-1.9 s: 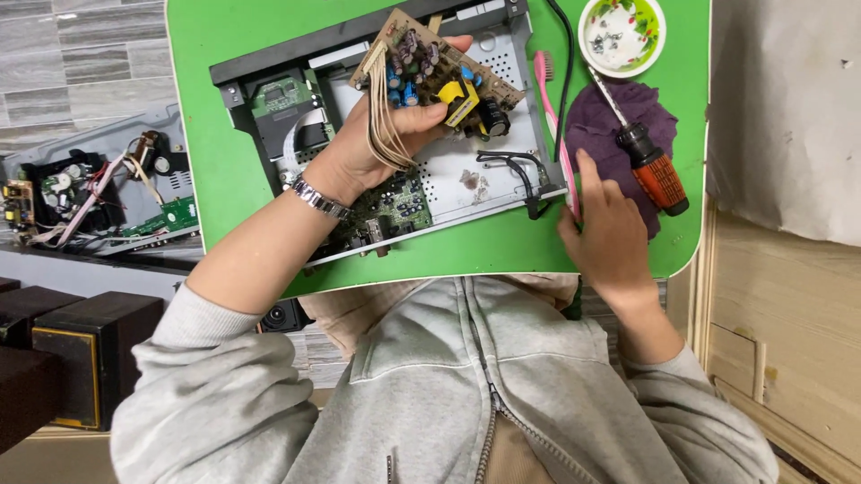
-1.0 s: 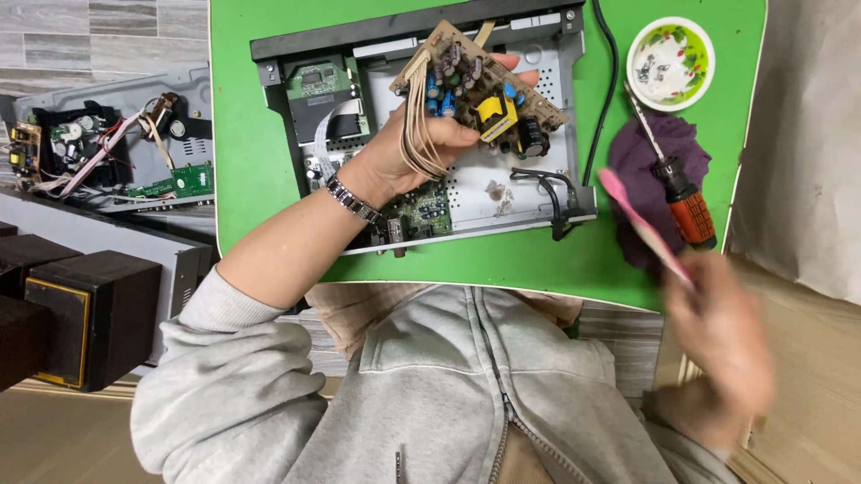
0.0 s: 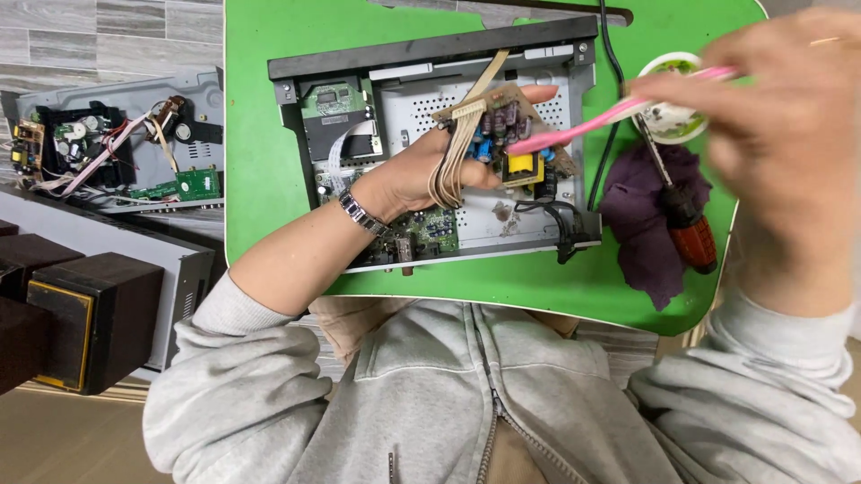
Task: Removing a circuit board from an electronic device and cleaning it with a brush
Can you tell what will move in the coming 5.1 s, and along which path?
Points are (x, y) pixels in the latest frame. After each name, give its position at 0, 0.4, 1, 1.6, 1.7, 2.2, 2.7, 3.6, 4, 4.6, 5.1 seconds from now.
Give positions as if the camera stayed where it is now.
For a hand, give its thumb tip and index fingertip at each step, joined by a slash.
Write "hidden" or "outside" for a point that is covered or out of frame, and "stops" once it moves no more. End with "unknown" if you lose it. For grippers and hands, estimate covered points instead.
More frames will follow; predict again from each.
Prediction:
pink and white toothbrush: (632, 108) (708, 82) (594, 143) (641, 88) (632, 111) (718, 67) (669, 88) (696, 80) (682, 95) (672, 75) (684, 75)
left hand: (491, 181)/(549, 93) (489, 175)/(531, 124) (516, 191)/(561, 118) (523, 153)/(539, 122) (526, 153)/(543, 122) (515, 142)/(550, 108) (513, 169)/(547, 129) (498, 176)/(508, 122) (501, 175)/(531, 107) (493, 178)/(498, 120) (499, 184)/(516, 112)
right hand: (729, 99)/(644, 80) (771, 123)/(692, 74) (632, 122)/(610, 122) (645, 87)/(728, 25) (644, 106)/(645, 40) (708, 67)/(711, 68) (617, 113)/(628, 102) (679, 75)/(693, 70) (651, 93)/(664, 89) (647, 81)/(656, 71) (669, 75)/(677, 70)

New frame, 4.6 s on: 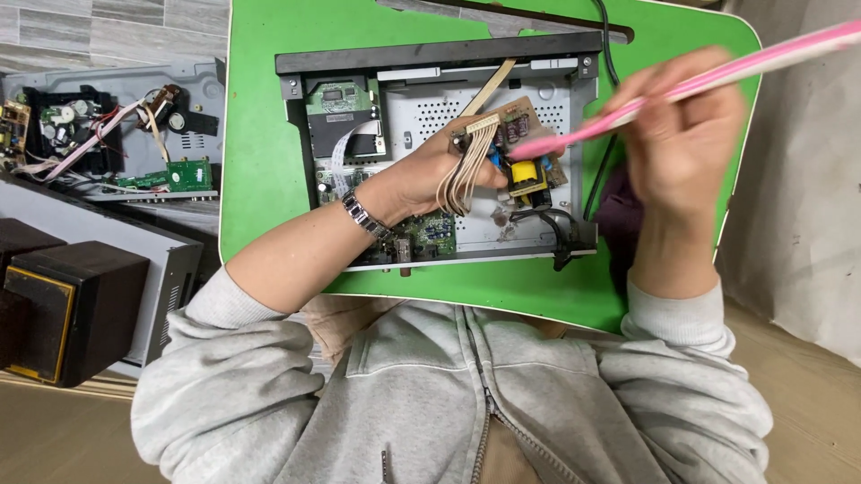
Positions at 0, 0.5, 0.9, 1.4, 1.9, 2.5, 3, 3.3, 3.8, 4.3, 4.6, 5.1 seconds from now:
brown circuit board with yellow transformer and wires: (514, 148) (511, 154) (516, 162) (514, 164) (516, 166) (516, 159) (515, 152) (511, 157) (512, 149) (516, 151) (512, 152) (518, 164)
pink and white toothbrush: (679, 91) (692, 93) (673, 109) (694, 94) (674, 108) (662, 116) (672, 104) (656, 111) (693, 98) (682, 130) (687, 117) (654, 118)
left hand: (495, 182)/(501, 125) (502, 188)/(519, 118) (509, 201)/(535, 126) (512, 202)/(546, 132) (514, 198)/(547, 128) (509, 190)/(534, 117) (503, 185)/(521, 115) (510, 188)/(545, 133) (505, 184)/(540, 119) (504, 186)/(541, 133) (497, 188)/(512, 107) (511, 201)/(543, 140)
right hand: (654, 96)/(661, 87) (675, 91)/(681, 87) (665, 104)/(670, 103) (706, 80)/(717, 79) (662, 101)/(670, 96) (640, 120)/(652, 109) (639, 109)/(648, 100) (610, 118)/(622, 114) (675, 90)/(688, 86) (669, 135)/(672, 122) (673, 97)/(679, 103) (635, 99)/(653, 107)

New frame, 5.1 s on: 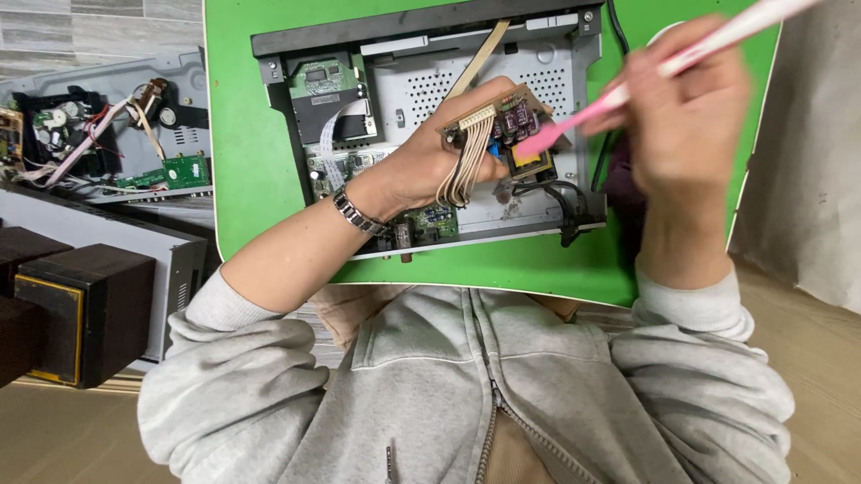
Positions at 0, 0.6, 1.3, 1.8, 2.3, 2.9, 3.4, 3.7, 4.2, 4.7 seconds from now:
brown circuit board with yellow transformer and wires: (514, 134) (510, 131) (505, 129) (511, 145) (510, 158) (510, 162) (506, 161) (506, 146) (508, 127) (506, 121)
pink and white toothbrush: (662, 71) (672, 67) (701, 89) (671, 74) (717, 87) (627, 79) (654, 90) (665, 78) (624, 78) (667, 62)
left hand: (507, 175)/(540, 106) (502, 168)/(533, 103) (488, 170)/(509, 80) (499, 176)/(539, 127) (505, 196)/(539, 150) (506, 200)/(531, 155) (512, 200)/(537, 152) (498, 183)/(537, 129) (475, 164)/(489, 80) (484, 163)/(499, 74)
right hand: (640, 51)/(660, 58) (638, 70)/(655, 64) (682, 92)/(701, 81) (630, 93)/(642, 86) (728, 76)/(738, 62) (639, 52)/(659, 57) (641, 78)/(661, 63) (670, 60)/(682, 48) (648, 50)/(655, 49) (684, 32)/(690, 44)

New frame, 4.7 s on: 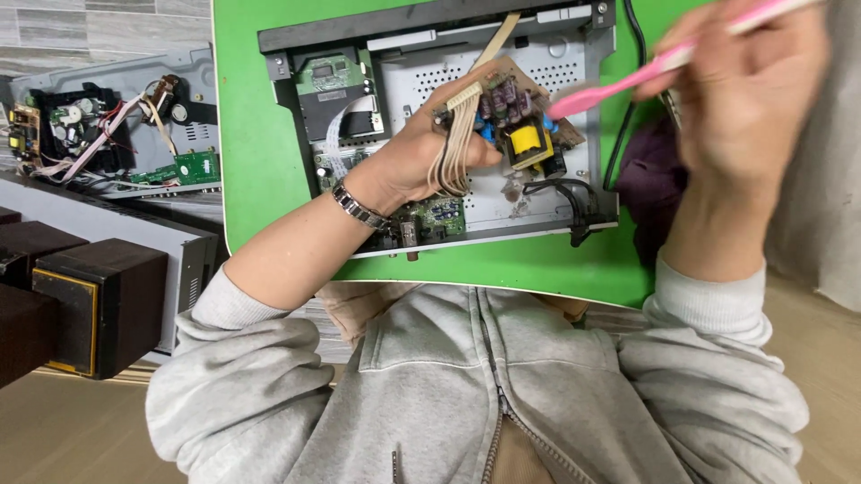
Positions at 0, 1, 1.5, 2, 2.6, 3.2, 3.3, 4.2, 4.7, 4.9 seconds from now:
brown circuit board with yellow transformer and wires: (514, 118) (535, 110) (554, 75) (544, 96) (553, 151) (554, 182) (554, 179) (552, 199) (565, 148) (585, 117)
pink and white toothbrush: (683, 55) (771, 71) (670, 69) (624, 54) (675, 161) (582, 133) (585, 138) (598, 182) (610, 98) (658, 19)
left hand: (490, 161)/(507, 70) (541, 131)/(565, 67) (528, 61)/(532, 56) (529, 124)/(558, 31) (530, 168)/(518, 165) (521, 208)/(518, 192) (522, 198)/(523, 191) (524, 192)/(512, 201) (505, 189)/(524, 143) (486, 169)/(483, 88)
right hand: (702, 24)/(708, 36) outside/(819, 65) (597, 85)/(596, 53) (550, 97)/(582, 68) (570, 167)/(582, 134) (556, 235)/(516, 137) (546, 235)/(521, 141) (526, 230)/(513, 163) (550, 188)/(527, 83) (602, 114)/(543, 30)

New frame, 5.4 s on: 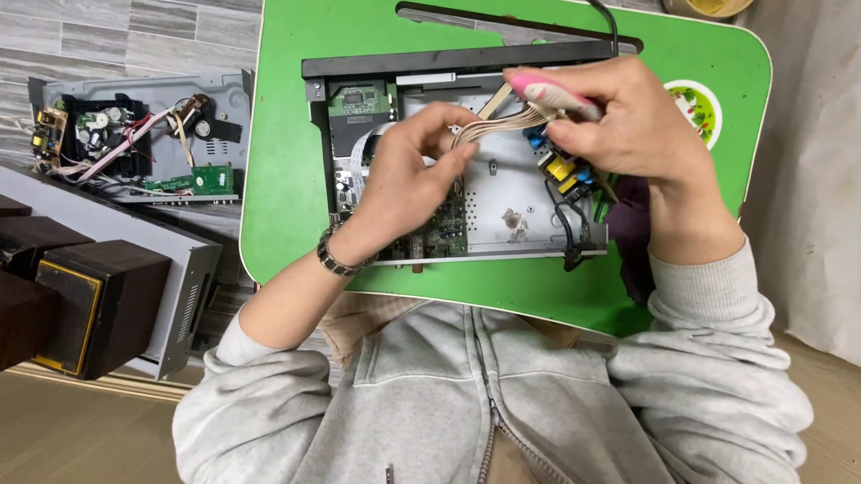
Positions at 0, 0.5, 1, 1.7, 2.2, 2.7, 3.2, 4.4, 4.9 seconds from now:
brown circuit board with yellow transformer and wires: (568, 159) (538, 155) (538, 135) (544, 148) (539, 136) (548, 147) (519, 134) stops
pink and white toothbrush: (558, 98) (506, 78) (540, 31) (521, 61) (531, 38) (534, 45) (729, 88) (649, 82) (659, 85)
left hand: (477, 150)/(479, 133) (442, 124)/(442, 122) (480, 108)/(448, 107) (487, 156)/(491, 132) (494, 191)/(491, 136) (480, 92)/(496, 88) (439, 97)/(499, 102) (437, 105)/(501, 121) (437, 107)/(500, 122)
right hand: (548, 125)/(513, 76) (509, 99)/(463, 123) (538, 38)/(493, 77) (534, 79)/(499, 105) (535, 37)/(493, 85) (554, 69)/(509, 67) (754, 61)/(696, 84) (651, 71)/(635, 81) (644, 83)/(633, 93)

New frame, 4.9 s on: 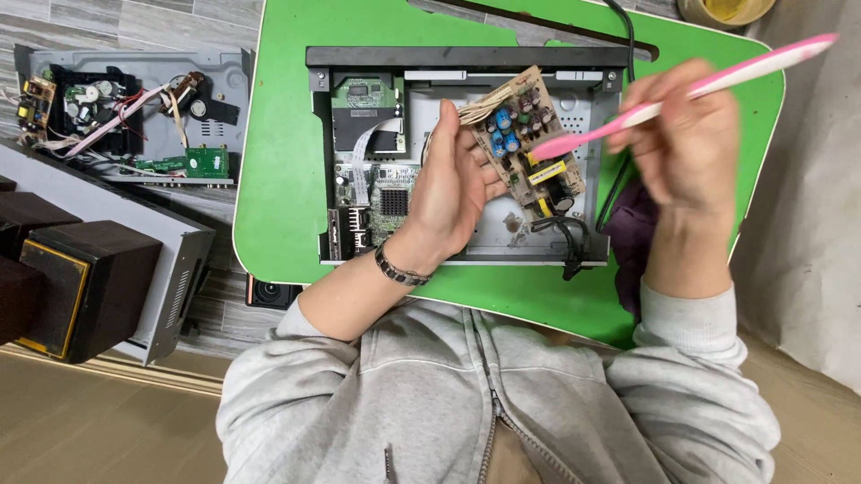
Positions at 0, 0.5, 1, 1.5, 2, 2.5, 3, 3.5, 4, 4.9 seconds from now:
pink and white toothbrush: (675, 97) (672, 96) (730, 85) (740, 105) (667, 120) (702, 104) (659, 116) (714, 97) (691, 113) (726, 85)
left hand: (444, 105)/(508, 124) (443, 107)/(467, 153) (439, 105)/(463, 153) (439, 107)/(463, 153) (445, 108)/(494, 134) (442, 105)/(461, 154) (444, 104)/(473, 141) (434, 107)/(472, 122) (431, 110)/(482, 133) (434, 109)/(485, 119)
right hand: (660, 94)/(648, 103) (662, 85)/(648, 95) (715, 73)/(698, 86) (712, 109)/(696, 117) (647, 120)/(637, 129) (686, 95)/(698, 91) (643, 107)/(655, 104) (693, 84)/(704, 89) (677, 107)/(682, 106) (657, 122)/(658, 102)

